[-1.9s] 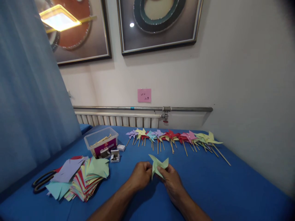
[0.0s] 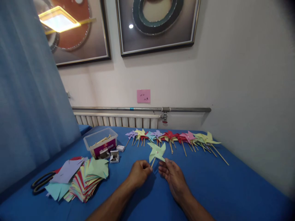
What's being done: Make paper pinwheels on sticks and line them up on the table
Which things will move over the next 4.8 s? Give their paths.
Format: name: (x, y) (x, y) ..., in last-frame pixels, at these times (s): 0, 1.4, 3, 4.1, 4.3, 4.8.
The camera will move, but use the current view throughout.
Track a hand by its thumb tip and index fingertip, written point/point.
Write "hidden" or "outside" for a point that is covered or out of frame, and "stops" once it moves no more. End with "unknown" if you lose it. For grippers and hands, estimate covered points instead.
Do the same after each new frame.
light green pinwheel on a stick: (157, 152) (164, 152) (149, 132) stops
left hand: (153, 168)/(150, 171) (156, 173)/(153, 174) (147, 145)/(147, 146) (149, 163)/(150, 162) (150, 169)/(151, 172) (144, 176)/(144, 179)
right hand: (163, 158)/(163, 161) (157, 163)/(159, 169) (152, 170)/(152, 174) (152, 166)/(153, 173) (154, 165)/(155, 175) (154, 167)/(157, 178)

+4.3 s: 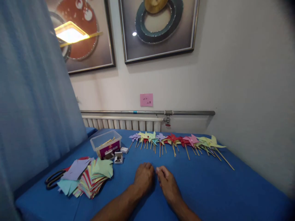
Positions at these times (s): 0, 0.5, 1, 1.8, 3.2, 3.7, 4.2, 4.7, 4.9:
light green pinwheel paper sheet: (103, 168) (103, 168) (105, 167) (132, 158) (158, 169) (159, 172) stops
left hand: (153, 171)/(153, 174) (147, 177)/(147, 180) (103, 170)/(100, 165) (125, 159)/(126, 160) unknown
right hand: (156, 166)/(158, 176) (156, 168)/(159, 179) (154, 169)/(159, 179) (155, 166)/(156, 175) (158, 165)/(156, 163) (158, 163)/(156, 165) stops

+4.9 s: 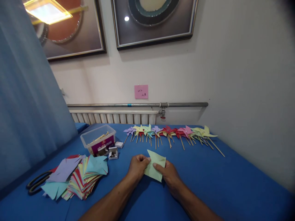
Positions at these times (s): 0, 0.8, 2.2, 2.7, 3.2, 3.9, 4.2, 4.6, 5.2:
left hand: (152, 157)/(147, 163) (152, 159)/(147, 163) (152, 164)/(147, 165) (152, 164)/(147, 165) (154, 164)/(147, 165) (155, 163)/(147, 165) (155, 161)/(147, 164) (154, 161)/(148, 164) (150, 161)/(148, 163)
right hand: (152, 162)/(152, 159) (152, 161)/(152, 160) (158, 154)/(153, 158) (152, 160)/(154, 161) stops

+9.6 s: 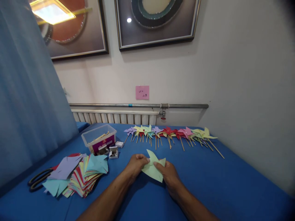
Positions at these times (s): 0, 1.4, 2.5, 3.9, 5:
light green pinwheel paper sheet: (154, 166) (149, 163) (152, 165) (152, 166) (147, 159)
left hand: (152, 159)/(147, 162) (148, 160)/(145, 160) (153, 163)/(147, 163) (153, 162)/(148, 163) (148, 157)/(142, 158)
right hand: (152, 161)/(153, 162) (153, 159)/(151, 155) (151, 162)/(152, 157) (152, 162)/(152, 158) (149, 167)/(149, 166)

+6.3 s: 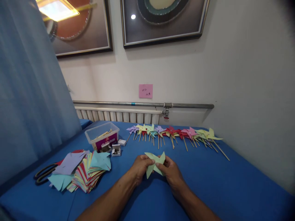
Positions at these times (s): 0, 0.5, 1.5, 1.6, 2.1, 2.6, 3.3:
left hand: (157, 161)/(154, 163) (157, 162)/(154, 163) (157, 162)/(153, 163) (154, 158)/(151, 160) (117, 150)/(118, 152) (118, 153)/(119, 153) (118, 152)/(119, 153)

